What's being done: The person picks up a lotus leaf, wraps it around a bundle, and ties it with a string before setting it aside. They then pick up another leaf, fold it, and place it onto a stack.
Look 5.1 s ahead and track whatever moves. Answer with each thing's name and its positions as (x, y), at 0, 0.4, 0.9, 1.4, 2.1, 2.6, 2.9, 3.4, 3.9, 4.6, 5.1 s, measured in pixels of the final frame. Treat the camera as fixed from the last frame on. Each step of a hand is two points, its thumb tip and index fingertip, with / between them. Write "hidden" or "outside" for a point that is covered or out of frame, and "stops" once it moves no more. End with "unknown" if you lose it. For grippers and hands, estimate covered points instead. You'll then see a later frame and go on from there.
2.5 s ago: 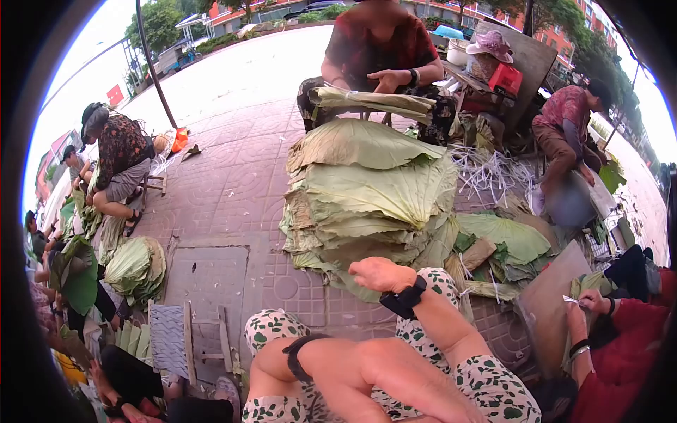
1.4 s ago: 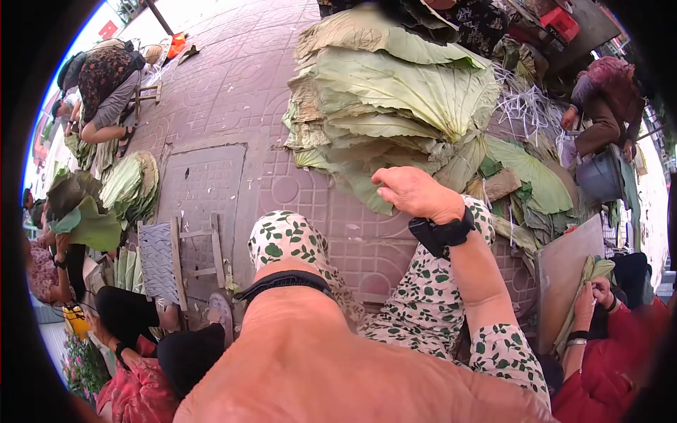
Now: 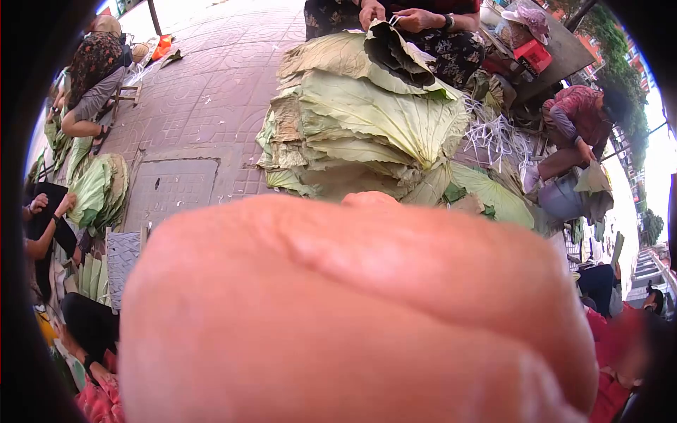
brownish dried lotus leaf bundle: (442, 215) (442, 215) (442, 215) (442, 215) (442, 215) (442, 215) (442, 215) (442, 215) (442, 215) (438, 233) (445, 230)
left hand: outside/(374, 307) outside/(318, 246) (263, 233)/(311, 180) (292, 218)/(323, 152) unknown
right hand: (352, 216)/(348, 207) (353, 218)/(350, 208) (350, 219)/(347, 208) (351, 220)/(346, 209) (356, 220)/(351, 210) (350, 223)/(344, 211) (353, 220)/(349, 210) (372, 210)/(367, 199) (474, 237)/(474, 232) (439, 257)/(450, 251) (449, 253)/(455, 246)

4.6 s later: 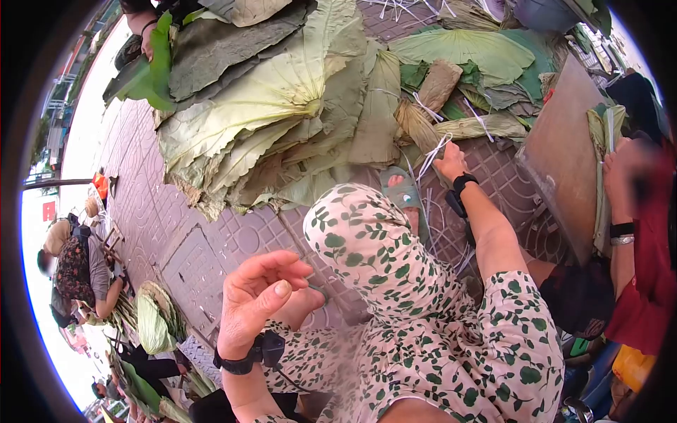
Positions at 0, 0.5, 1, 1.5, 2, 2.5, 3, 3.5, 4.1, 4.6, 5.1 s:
brownish dried lotus leaf bundle: (422, 131) (417, 137) (294, 218) (209, 174) (196, 176) (208, 172) (223, 165) (225, 161) (242, 150) (259, 149) (225, 167)
white tie string: (434, 153) (425, 155) (325, 209) (194, 214) (183, 182) (202, 176) (250, 116) (233, 172) (235, 161) (211, 96) (382, 101)
left hand: (288, 287)/(292, 255) (334, 267)/(327, 229) (273, 286)/(218, 271) (218, 269)/(217, 243) (195, 243)/(201, 222) (212, 236)/(219, 214) (225, 235)/(227, 216) (229, 229)/(236, 210) (250, 221)/(244, 204) (263, 223)/(250, 201) (226, 230)/(228, 211)
right hand: (437, 162)/(447, 146) (433, 167)/(438, 150) (349, 221)/(329, 216) (168, 275)/(131, 252) (196, 181)/(204, 173) (209, 137)/(221, 146) (341, 5)/(323, 23) (275, 97)/(271, 68) (231, 173)/(232, 160) (213, 93)/(202, 112) (389, 12)/(371, 8)

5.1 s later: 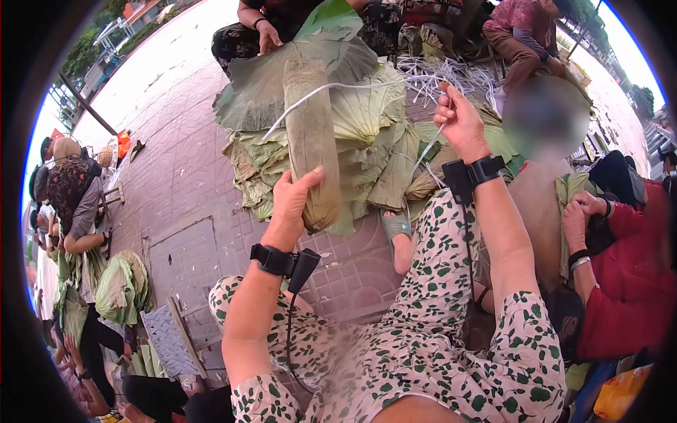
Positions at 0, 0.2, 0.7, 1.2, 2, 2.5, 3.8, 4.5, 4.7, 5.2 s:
brownish dried lotus leaf bundle: (312, 146) (320, 146) (327, 150) (305, 137) (324, 123) (321, 109) (323, 110) (293, 82) (300, 92) (309, 128)
white tie string: (432, 137) (473, 130) hidden hidden hidden hidden hidden hidden hidden hidden
left hand: (319, 170)/(315, 166) (326, 170)/(322, 166) (328, 174)/(329, 168) (289, 153)/(325, 155) (337, 170)/(330, 162) (317, 155)/(314, 148) (282, 137)/(302, 128) (323, 144)/(321, 132) (293, 139)/(300, 135) (288, 141)/(301, 137)
right hand: (452, 87)/(443, 83) (476, 124)/(468, 123) (459, 227)/(458, 215) (343, 152)/(338, 145) (355, 140)/(354, 136) (354, 148)/(351, 132) (354, 134)/(344, 122) (357, 131)/(342, 132) (364, 126)/(347, 125) (357, 126)/(341, 123)

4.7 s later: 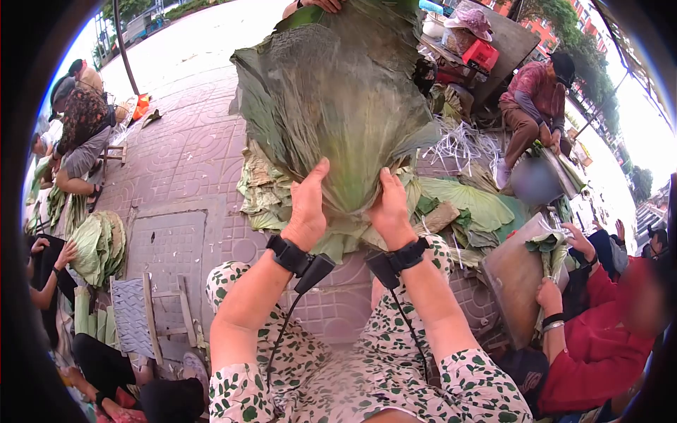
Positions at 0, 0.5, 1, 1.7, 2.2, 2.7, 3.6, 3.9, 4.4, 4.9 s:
brownish dried lotus leaf bundle: (338, 122) (338, 156) (336, 160) (346, 157) (350, 157) (409, 132) (461, 59) (348, 123) (346, 128) (345, 129)
left hand: (321, 161)/(326, 159) (317, 162)/(326, 162) (319, 161)/(325, 161) (326, 161)/(331, 158) (324, 160)/(332, 159) (309, 160)/(327, 164) (319, 169)/(330, 171) (317, 164)/(327, 164) (340, 173)/(347, 172) (346, 174)/(350, 182)
right hand: (384, 168)/(369, 163) (380, 166)/(365, 160) (372, 177)/(362, 160) (373, 185)/(367, 163) unknown

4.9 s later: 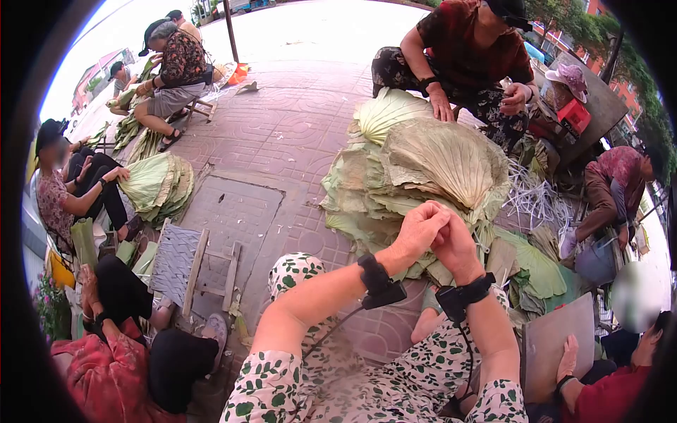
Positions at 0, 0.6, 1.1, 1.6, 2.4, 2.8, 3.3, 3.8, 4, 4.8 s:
green rolled lotus leaf bundle: (482, 260) (482, 260) (482, 260) (482, 260) (482, 260) (482, 260) (475, 259) (512, 273) (528, 285) (453, 218)
white tie string: (477, 244) (477, 244) (477, 244) (477, 244) (477, 244) (477, 244) (477, 244) (480, 271) (488, 286) (412, 250)
left hand: (446, 210)/(447, 219) (474, 217)/(470, 224) (459, 220)/(456, 228) (450, 213)/(445, 220) (433, 233)/(431, 238) (431, 269)/(430, 261) (434, 266)/(435, 258) (436, 263)/(431, 257) (434, 271)/(433, 251) (435, 274)/(438, 248)
right hand: (445, 209)/(429, 206) (470, 209)/(458, 199) (447, 212)/(441, 201) (443, 207)/(439, 197) (453, 197)/(448, 185) (487, 273)/(493, 270) (468, 287)/(469, 289) (528, 260)/(524, 254) (557, 260)/(552, 249) (506, 201)/(486, 182)

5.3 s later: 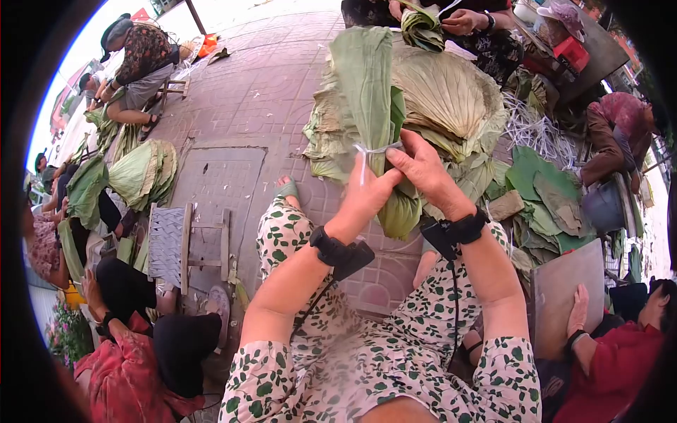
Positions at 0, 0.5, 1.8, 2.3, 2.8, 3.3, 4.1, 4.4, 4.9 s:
green rolled lotus leaf bundle: (376, 127) (415, 131) (393, 131) (394, 128) (378, 143) (381, 147) (386, 148) (391, 136) (397, 142)
white tie string: (370, 152) (413, 136) (408, 134) (419, 128) (399, 126) (395, 128) (411, 138) (394, 133) (427, 114)
left hand: (398, 167)/(390, 149) (412, 171)/(406, 152) (406, 163)/(399, 149) (405, 162)/(396, 150) (393, 157)/(387, 149) (394, 155)/(391, 148) (394, 154)/(394, 148) (403, 162)/(396, 148) (400, 176)/(389, 161)
right hand: (390, 152)/(389, 130) (426, 140)/(414, 130) (434, 125)/(423, 123) (468, 114)/(454, 115) (442, 123)/(435, 120) (434, 127)/(428, 140) (449, 127)/(443, 116) (415, 146)/(415, 130) (443, 116)/(430, 121)

